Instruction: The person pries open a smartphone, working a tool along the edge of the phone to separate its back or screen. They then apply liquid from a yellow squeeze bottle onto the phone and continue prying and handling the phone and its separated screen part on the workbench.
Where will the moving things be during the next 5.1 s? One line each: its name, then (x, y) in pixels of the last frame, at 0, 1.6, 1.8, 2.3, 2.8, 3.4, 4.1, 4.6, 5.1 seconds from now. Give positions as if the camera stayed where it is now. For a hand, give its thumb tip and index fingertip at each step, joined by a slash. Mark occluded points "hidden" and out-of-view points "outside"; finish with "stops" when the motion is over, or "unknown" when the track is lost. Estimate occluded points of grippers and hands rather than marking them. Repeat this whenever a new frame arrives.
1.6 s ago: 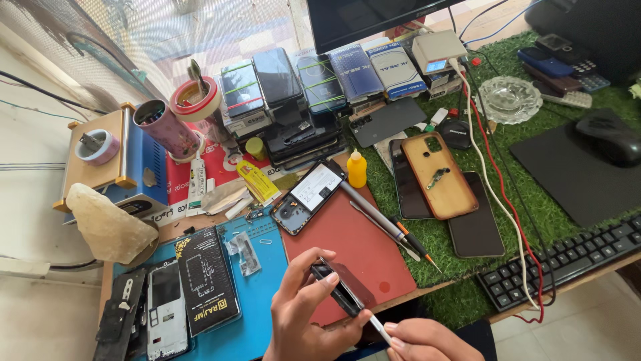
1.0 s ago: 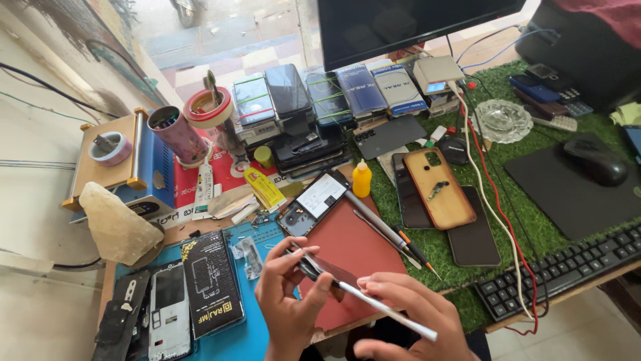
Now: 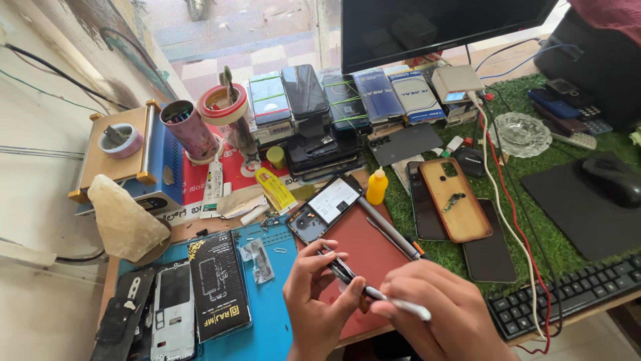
black smartphone with cracked screen: (346, 274) (349, 284) (356, 296) (364, 292) stops
silver pen-shaped prying knife: (396, 302) (288, 300) (283, 306) (294, 316) (302, 313) (305, 311) (306, 312) (306, 312) (302, 310)
yellow squeeze bottle: (377, 188) (383, 187) (435, 301) outside outside outside outside outside outside
left hand: (361, 280)/(334, 257) (337, 305)/(303, 259) (328, 316)/(309, 265) (341, 321)/(317, 268) (347, 317)/(321, 269) stops
right hand: (379, 308)/(391, 292) (379, 199)/(385, 183) (425, 292)/(416, 270) outside/(428, 360) outside (415, 358)/outside (418, 354)/outside (420, 350)/outside (422, 347)/outside

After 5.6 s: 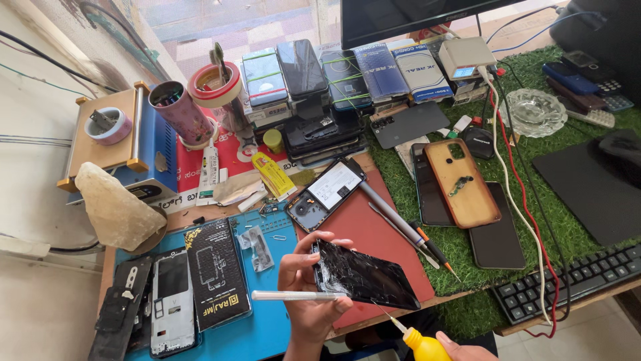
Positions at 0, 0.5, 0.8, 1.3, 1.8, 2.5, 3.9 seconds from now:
black smartphone with cracked screen: (365, 276) (359, 274) (357, 272) (356, 272) (354, 271) (350, 270) (340, 261)
silver pen-shaped prying knife: (299, 296) (291, 296) (288, 295) (283, 295) (279, 293) (273, 291) (293, 282)
yellow squeeze bottle: (428, 348) (433, 351) (436, 351) (442, 353) (447, 354) (454, 355) (379, 171)
left hand: (348, 301)/(318, 256) (342, 301)/(310, 255) (341, 300)/(307, 254) (338, 302)/(304, 253) (336, 300)/(301, 253) (331, 301)/(296, 253) (342, 291)/(300, 247)
right hand: (426, 328)/(435, 346) (428, 328)/(437, 349) (429, 326)/(440, 350) (434, 325)/(437, 355) (441, 325)/(445, 357) (447, 327)/(443, 355) (376, 170)/(395, 148)

